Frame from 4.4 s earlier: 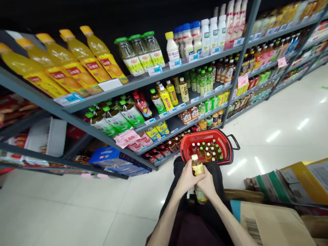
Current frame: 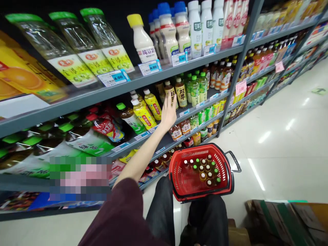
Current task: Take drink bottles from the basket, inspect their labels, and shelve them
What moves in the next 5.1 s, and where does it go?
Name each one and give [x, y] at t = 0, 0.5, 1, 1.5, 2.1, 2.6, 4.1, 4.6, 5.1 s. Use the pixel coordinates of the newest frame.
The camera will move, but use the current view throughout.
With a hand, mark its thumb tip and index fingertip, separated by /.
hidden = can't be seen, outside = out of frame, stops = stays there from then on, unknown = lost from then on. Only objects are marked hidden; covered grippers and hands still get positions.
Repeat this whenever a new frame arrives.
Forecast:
yellow-label tea bottle with cream cap: [209, 183] [209, 183] [209, 183] [209, 183] [209, 183] [209, 183] [192, 240] [202, 214] [212, 229]
left hand: [175, 109]/[176, 95] [165, 214]/[155, 205] [170, 208]/[158, 200] [173, 216]/[169, 200] [210, 185]/[210, 180] [213, 186]/[215, 183] outside outside/[198, 242] outside

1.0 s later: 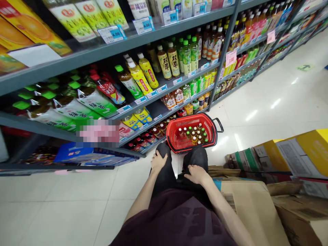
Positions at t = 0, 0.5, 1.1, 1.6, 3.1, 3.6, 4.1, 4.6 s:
yellow-label tea bottle with cream cap: [198, 143] [198, 143] [198, 143] [198, 143] [182, 165] [189, 154] [195, 160] [195, 158]
left hand: [166, 154]/[157, 151] [169, 159]/[165, 150] [197, 143]/[197, 140] [200, 146]/[201, 144] [170, 184]/[170, 180] [191, 177]/[185, 158] [189, 178]/[191, 163] [187, 174]/[194, 166]
right hand: [186, 175]/[189, 170] [185, 177]/[188, 170] [184, 177]/[185, 169] [180, 187]/[177, 180] [176, 184]/[173, 172] [185, 161]/[185, 157] [199, 152]/[190, 153] [200, 148]/[190, 152]

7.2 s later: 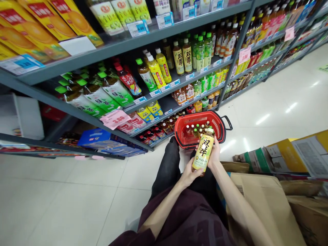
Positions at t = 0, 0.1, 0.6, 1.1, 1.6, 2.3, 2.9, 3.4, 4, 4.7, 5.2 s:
left hand: [204, 170]/[202, 157] [206, 175]/[203, 157] [208, 175]/[202, 160] [208, 174]/[202, 160] [206, 173]/[197, 154] [195, 178]/[198, 165] [202, 182]/[211, 176] [194, 163]/[201, 163] [210, 185]/[213, 182] [172, 154]/[171, 154] [179, 170]/[181, 170]
right hand: [214, 137]/[202, 137] [214, 137]/[202, 138] [210, 138]/[200, 139] [209, 138]/[200, 139] [215, 138]/[206, 138] [222, 136]/[206, 137] [215, 135]/[206, 139] [213, 137]/[208, 138] [217, 136]/[210, 137] stops

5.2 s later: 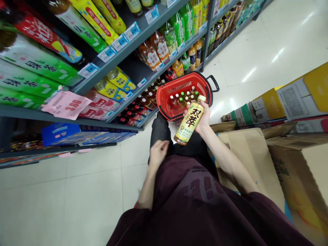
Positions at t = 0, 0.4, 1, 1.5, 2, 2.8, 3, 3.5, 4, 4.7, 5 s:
left hand: [167, 144]/[169, 143] [194, 149]/[195, 147] [127, 139]/[131, 138] [180, 139]/[179, 129] [192, 140]/[181, 134] [191, 139]/[178, 129] [191, 139]/[178, 129] [191, 139]/[177, 130] [186, 142]/[183, 137] [178, 138]/[182, 134] [190, 141]/[178, 130]
right hand: [201, 100]/[194, 103] [201, 100]/[194, 102] [200, 100]/[193, 103] [200, 101]/[192, 103] [196, 102]/[189, 104] [198, 101]/[191, 103] [197, 101]/[190, 103] [198, 101]/[189, 102] [194, 103]/[187, 103] [197, 102]/[192, 105] [196, 102]/[192, 105]

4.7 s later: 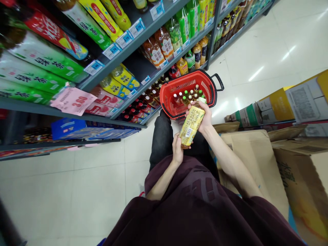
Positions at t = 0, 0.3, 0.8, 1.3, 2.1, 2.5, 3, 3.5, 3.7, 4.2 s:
yellow-label tea bottle with cream cap: [192, 125] [190, 125] [190, 123] [190, 125] [190, 127] [188, 128] [188, 128] [187, 127] [185, 125] [181, 129]
left hand: [179, 137]/[184, 133] [191, 140]/[180, 129] [187, 141]/[186, 132] [190, 142]/[180, 130] [187, 148]/[194, 142] [175, 141]/[192, 139] [176, 138]/[191, 140] [172, 136]/[190, 139] [176, 140]/[189, 140] [176, 139]/[173, 124]
right hand: [199, 101]/[195, 104] [199, 101]/[195, 104] [199, 101]/[195, 104] [198, 101]/[193, 103] [196, 103]/[190, 105] [195, 106]/[192, 108] [194, 107]/[192, 108] [194, 105]/[191, 105] [188, 103]/[186, 105] [168, 124]/[171, 112]

